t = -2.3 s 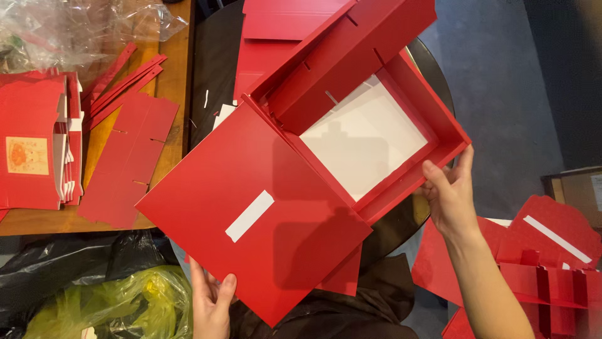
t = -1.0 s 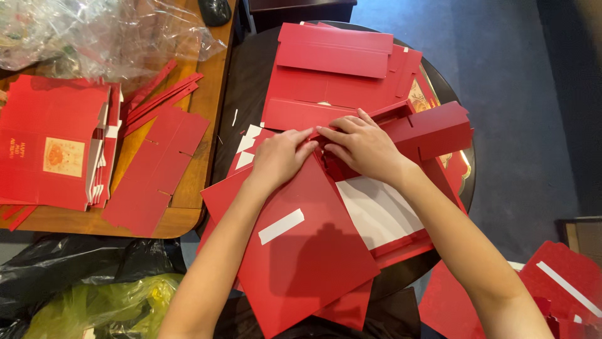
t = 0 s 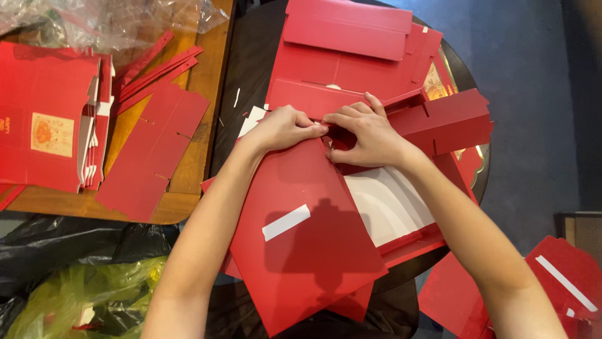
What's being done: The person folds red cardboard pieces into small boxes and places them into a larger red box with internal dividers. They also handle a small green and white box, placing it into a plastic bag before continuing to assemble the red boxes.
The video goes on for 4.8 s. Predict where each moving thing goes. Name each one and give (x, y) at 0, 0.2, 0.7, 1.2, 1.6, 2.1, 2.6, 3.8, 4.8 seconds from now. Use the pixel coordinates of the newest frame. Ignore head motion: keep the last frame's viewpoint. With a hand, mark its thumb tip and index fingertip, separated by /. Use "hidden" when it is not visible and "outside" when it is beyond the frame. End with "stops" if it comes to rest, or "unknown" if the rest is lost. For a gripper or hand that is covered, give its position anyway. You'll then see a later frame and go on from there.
large red box with hinged lid: (339, 207) (340, 208) (340, 210) (345, 207) (345, 207) (352, 202) (360, 198) (359, 190) (342, 186)
red slotted cardboard divider: (428, 127) (428, 127) (428, 127) (428, 127) (428, 127) (428, 127) (428, 127) (428, 127) (589, 260)
left hand: (322, 132)/(319, 135) (327, 137)/(309, 136) (328, 136)/(322, 131) (315, 134)/(308, 110) (255, 255)/(200, 220) (267, 245)/(222, 212) (263, 235)/(228, 203) (284, 226)/(247, 183) (449, 267)/(479, 205)
right hand: (330, 156)/(326, 121) (335, 160)/(327, 125) (331, 164)/(328, 133) (333, 151)/(333, 108) (480, 155)/(467, 144) (456, 183)/(455, 159) (470, 194)/(470, 169) (463, 173)/(462, 151) outside

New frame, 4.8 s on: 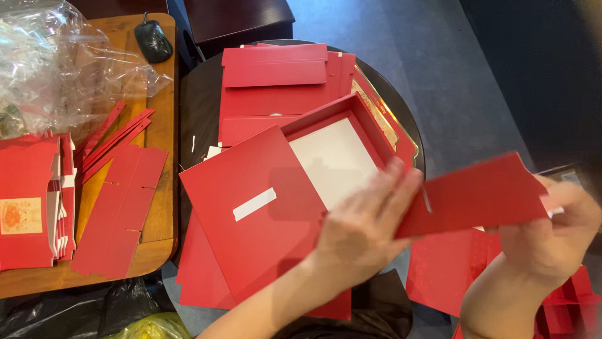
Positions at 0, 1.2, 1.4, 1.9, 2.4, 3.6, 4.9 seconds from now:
large red box with hinged lid: (292, 188) (323, 180) (314, 182) (303, 177) (303, 177) (300, 183) (297, 186)
red slotted cardboard divider: (466, 198) (223, 247) (289, 207) (360, 214) (349, 179) (316, 209) (368, 179)
left hand: (403, 241)/(408, 178) (240, 269)/(235, 256) (278, 252)/(268, 228) (338, 226)/(343, 217) (335, 190)/(339, 177) (360, 183)/(360, 182) (373, 189)/(360, 177)
right hand: (536, 210)/(531, 201) (409, 196)/(422, 169) (372, 247)/(405, 214) (387, 216)/(380, 198) (388, 176)/(393, 145) (384, 175)/(378, 161) (382, 175)/(379, 159)

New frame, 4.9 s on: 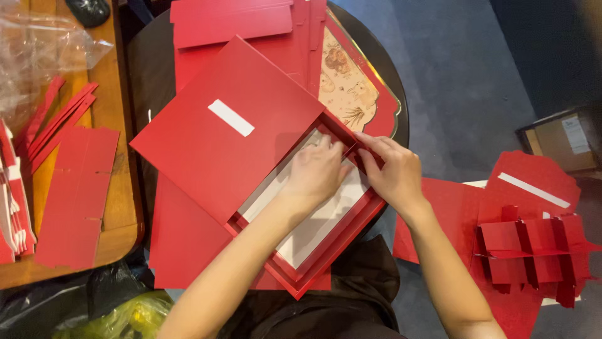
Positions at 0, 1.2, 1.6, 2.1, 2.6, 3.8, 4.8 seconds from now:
large red box with hinged lid: (268, 168) (285, 165) (285, 164) (279, 160) (283, 160) (283, 160) (304, 131)
red slotted cardboard divider: (343, 157) (326, 182) (324, 182) (322, 182) (318, 187) (319, 180) (311, 178)
left hand: (353, 164)/(339, 152) (283, 265)/(238, 233) (284, 266)/(237, 235) (282, 263)/(231, 232) (307, 212)/(293, 206) (300, 219)/(290, 195) (151, 235)/(127, 215)
right hand: (361, 149)/(358, 131) (280, 238)/(275, 235) (273, 242)/(277, 238) (286, 241)/(259, 229) (341, 170)/(335, 164) (359, 180)/(339, 148) (385, 149)/(376, 141)

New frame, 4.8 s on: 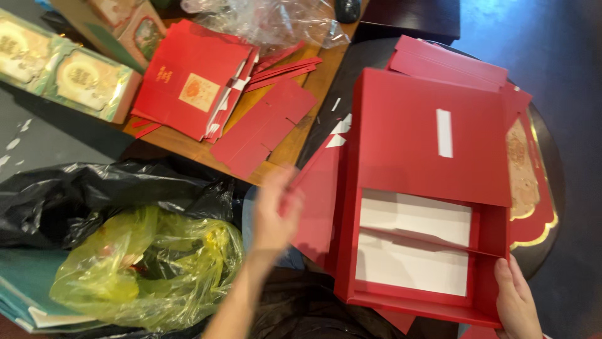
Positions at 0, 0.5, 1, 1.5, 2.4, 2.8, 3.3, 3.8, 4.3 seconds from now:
large red box with hinged lid: (428, 198) (442, 187) (435, 186) (434, 185) (431, 188) (435, 188) (438, 188) (446, 190) (487, 189)
small green and white box: (89, 82) (89, 82) (89, 82) (89, 82) (89, 82) (89, 82) (89, 82) (61, 161) (141, 154)
small green and white box: (21, 52) (21, 52) (21, 52) (21, 52) (21, 52) (21, 52) (48, 87) (69, 114) (87, 137)
red printed cardboard box blank: (193, 80) (190, 79) (188, 87) (178, 77) (183, 83) (183, 86) (166, 103) stops
left hand: (297, 196)/(292, 172) (221, 102)/(202, 79) (206, 97)/(192, 82) (198, 99)/(194, 93) (231, 129)/(221, 108) (230, 126)/(226, 108) (124, 162)/(112, 155) (88, 171)/(1, 159) (163, 191)/(80, 176)
right hand: (502, 260)/(490, 247) (505, 264)/(502, 253) (496, 260)/(487, 244) (495, 259)/(488, 246) (492, 260)/(484, 246) (492, 261)/(485, 246) (494, 252)/(488, 240) (502, 250)/(499, 242) (539, 270)/(542, 262)

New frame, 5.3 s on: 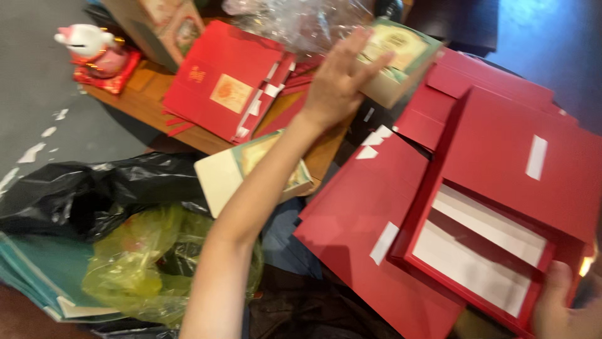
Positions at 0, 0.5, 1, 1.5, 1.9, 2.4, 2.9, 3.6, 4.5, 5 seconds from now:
large red box with hinged lid: (508, 207) (438, 234) stops
small green and white box: (397, 61) (383, 69) (23, 219) (85, 251) (100, 236) stops
small green and white box: (263, 169) (262, 183) (204, 164) (184, 158) (214, 177) (230, 176) (231, 173) (180, 184) (182, 232) (182, 232)
yellow plastic bag: (160, 266) (160, 266) (160, 266) (160, 266) (165, 240) (98, 251) (163, 258) (207, 269) (228, 254) (228, 254)
red printed cardboard box blank: (224, 82) (224, 82) (224, 82) (224, 82) (224, 82) (224, 82) (224, 82) (224, 82) (230, 73) (264, 111)
left hand: (360, 82)/(391, 52) (368, 97)/(366, 61) (98, 230)/(9, 239) (182, 272)/(152, 244) (145, 247)/(110, 230) (61, 264)/outside (194, 274)/(185, 272) (256, 267)/(244, 256) (265, 98)/(245, 66) (226, 134)/(234, 127)
right hand: (523, 261)/(556, 239) (298, 189)/(315, 169) (227, 208)/(240, 187) (197, 194)/(212, 188) (227, 213)/(237, 205) (243, 214)/(250, 207) (238, 219)/(244, 203) (194, 231)/(206, 214) (351, 294)/(345, 274) (391, 259)/(391, 232)

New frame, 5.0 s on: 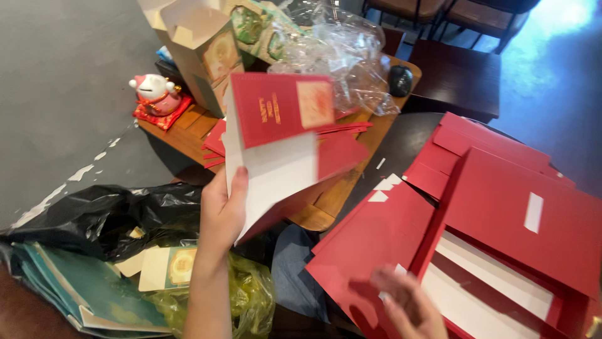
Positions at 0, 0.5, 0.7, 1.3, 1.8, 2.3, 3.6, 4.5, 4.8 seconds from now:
red printed cardboard box blank: (287, 155) (410, 238) (401, 220) (414, 237) (428, 255) (435, 260) (489, 274) (496, 283) (514, 296)
left hand: (248, 171)/(255, 164) (347, 184)/(360, 178) (344, 176)/(357, 170) (424, 308)/(449, 270) (351, 239)/(338, 196) (320, 227)/(318, 206) (398, 226)/(388, 191) (439, 261)/(416, 214) (448, 286)/(430, 235)
right hand: (392, 303)/(392, 275) outside outside/(411, 317) (409, 261)/(398, 240) (414, 268)/(389, 246) outside/(528, 316) outside (534, 322)/(571, 311) outside/(577, 330)

